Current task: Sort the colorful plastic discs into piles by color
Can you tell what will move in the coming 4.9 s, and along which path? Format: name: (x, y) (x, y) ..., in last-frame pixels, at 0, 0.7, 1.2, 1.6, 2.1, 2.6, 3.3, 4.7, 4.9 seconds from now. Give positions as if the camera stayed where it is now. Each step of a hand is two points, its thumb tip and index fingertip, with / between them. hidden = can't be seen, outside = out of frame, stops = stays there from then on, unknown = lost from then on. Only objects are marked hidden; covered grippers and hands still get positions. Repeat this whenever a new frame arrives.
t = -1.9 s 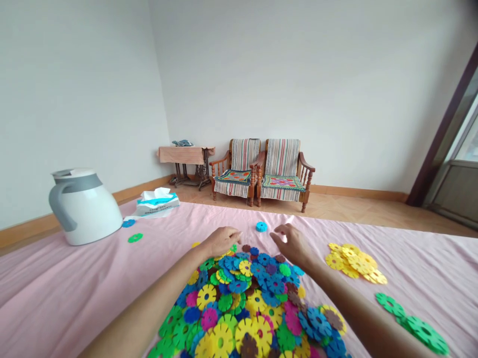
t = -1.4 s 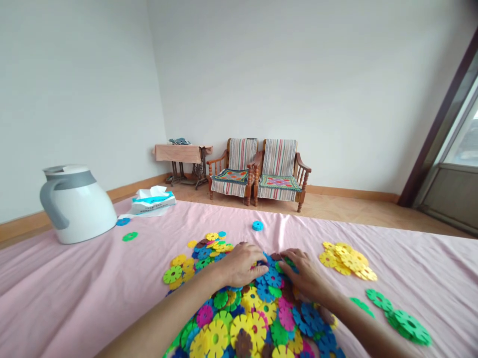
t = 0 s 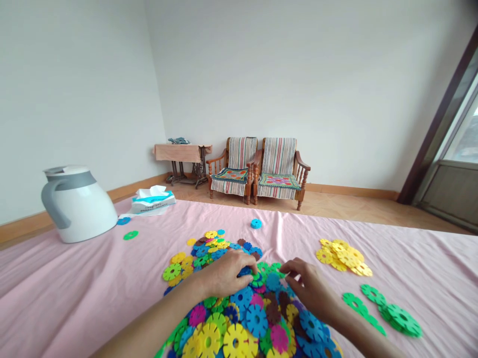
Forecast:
green plastic disc: (277, 270) (296, 264) (372, 294) hidden hidden hidden hidden hidden hidden
yellow plastic disc: (319, 307) (319, 307) (319, 307) (319, 307) (319, 307) (324, 313) (350, 256) hidden hidden
left hand: (251, 278)/(259, 279) (253, 303)/(263, 287) (250, 301)/(262, 286) (249, 300)/(260, 286) (249, 300)/(259, 288) (249, 299)/(259, 290) (248, 300)/(259, 289) (249, 300)/(260, 284) (248, 299)/(261, 278)
right hand: (290, 279)/(279, 276) (294, 262)/(293, 262) (354, 279)/(359, 288) (345, 304)/(347, 308) (320, 296)/(316, 296) (328, 308)/(326, 308) (343, 249)/(343, 253) (261, 293)/(258, 281) (262, 292)/(259, 290)

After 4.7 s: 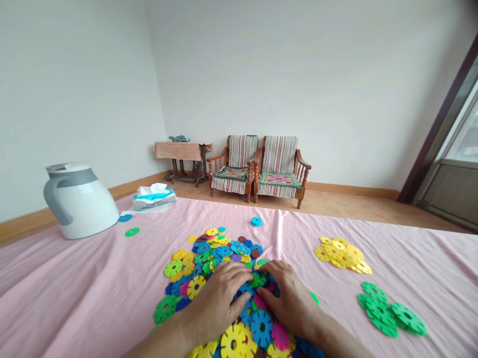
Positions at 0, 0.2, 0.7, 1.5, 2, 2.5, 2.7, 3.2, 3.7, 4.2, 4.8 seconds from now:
green plastic disc: hidden hidden (269, 279) (282, 268) (369, 289) (373, 292) (373, 292) hidden hidden hidden hidden
blue plastic disc: hidden hidden hidden (313, 325) (313, 325) (315, 321) (312, 295) (289, 254) stops
blue plastic disc: hidden hidden hidden hidden hidden hidden hidden hidden hidden (310, 322) (297, 265)
right hand: (261, 289)/(258, 277) (262, 288)/(259, 286) (266, 283)/(263, 285) (287, 267)/(290, 276) (362, 295)/(374, 308) (318, 327)/(311, 319) (311, 293)/(314, 302) (303, 255)/(298, 255) outside/(310, 319) (314, 321)/(304, 318) (302, 263)/(303, 272)

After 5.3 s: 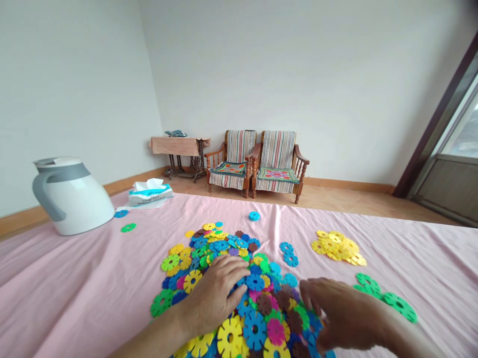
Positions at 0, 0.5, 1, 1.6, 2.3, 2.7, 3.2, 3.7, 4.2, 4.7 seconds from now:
blue plastic disc: (319, 342) (321, 343) (296, 260) (294, 259) (290, 258) (290, 258) (290, 258) hidden hidden hidden
blue plastic disc: hidden hidden (254, 282) (261, 278) (252, 286) (254, 292) (253, 288) (265, 271) (293, 247) (293, 247)
left hand: (246, 288)/(255, 278) (246, 287)/(256, 278) (245, 287)/(254, 278) (251, 284)/(252, 279) (253, 289)/(243, 310) (251, 297)/(237, 319) (251, 294)/(239, 318) (246, 276)/(243, 295) (226, 271)/(239, 272) (226, 266)/(235, 266)
right hand: (329, 343)/(312, 315) (327, 333)/(315, 318) (302, 259)/(303, 263) (273, 272)/(274, 273) (251, 291)/(258, 302) (255, 308)/(262, 316) (249, 299)/(262, 315) (268, 272)/(275, 287) (277, 268)/(271, 267) (272, 266)/(265, 268)

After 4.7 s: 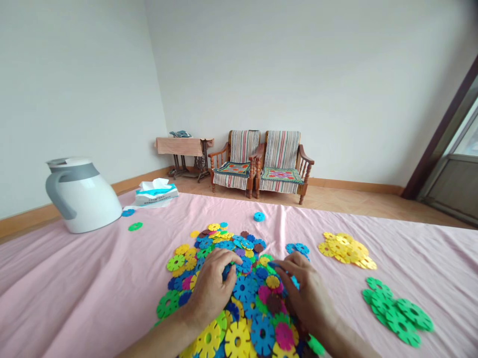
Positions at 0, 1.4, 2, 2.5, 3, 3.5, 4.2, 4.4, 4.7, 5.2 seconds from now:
blue plastic disc: (230, 271) (255, 278) (303, 249) (300, 246) (300, 246) (300, 246) hidden hidden hidden hidden
blue plastic disc: hidden hidden (247, 290) (246, 289) (250, 281) (256, 284) (298, 256) (296, 257) (296, 257) hidden
blue plastic disc: hidden hidden hidden hidden hidden hidden hidden hidden (214, 297) (234, 288)
left hand: (232, 267)/(242, 268) (245, 271)/(251, 271) (241, 267)/(246, 271) (246, 307)/(252, 292) (244, 277)/(252, 278) (251, 279)/(255, 276) (242, 264)/(244, 272) (238, 289)/(232, 282) (208, 314)/(212, 286) (219, 289)/(226, 292)
right hand: (280, 268)/(272, 270) (264, 286)/(260, 281) (306, 248)/(310, 252) (318, 244)/(316, 244) (270, 295)/(262, 299) (265, 287)/(266, 296) (310, 257)/(305, 258) (306, 266)/(301, 270) (305, 266)/(299, 270) (304, 272)/(301, 276)

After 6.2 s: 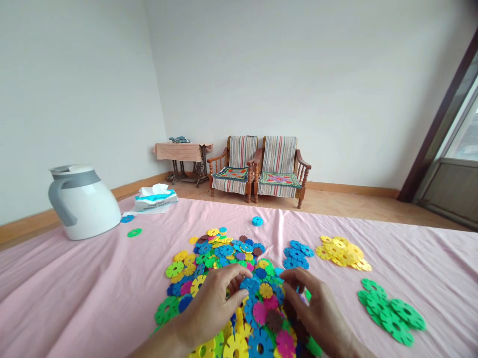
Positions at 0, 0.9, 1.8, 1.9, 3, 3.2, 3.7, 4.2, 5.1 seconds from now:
blue plastic disc: (250, 289) (303, 254) hidden hidden hidden hidden hidden hidden hidden
blue plastic disc: (261, 345) (261, 345) (261, 345) (261, 345) (301, 274) (300, 258) hidden hidden hidden
left hand: (245, 293)/(253, 283) (247, 280)/(250, 284) (254, 317)/(263, 318) (248, 310)/(257, 313) (245, 288)/(253, 291) stops
right hand: (285, 284)/(280, 285) (312, 263)/(309, 268) (315, 273)/(309, 271) (315, 273)/(310, 271) (301, 266)/(308, 275) (310, 259)/(313, 266) outside/(283, 328) (295, 314)/(291, 314) outside/(252, 350)

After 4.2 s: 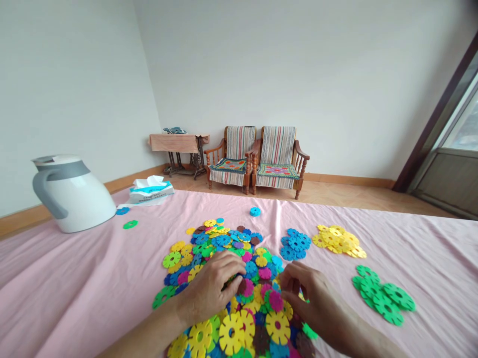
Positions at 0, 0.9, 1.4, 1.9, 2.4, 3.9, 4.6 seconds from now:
right hand: (291, 300)/(286, 300) (268, 357)/(248, 335) (253, 306)/(243, 265) (308, 337)/(297, 324) (294, 342)/(286, 324) (284, 278)/(274, 277) (283, 278)/(268, 273)

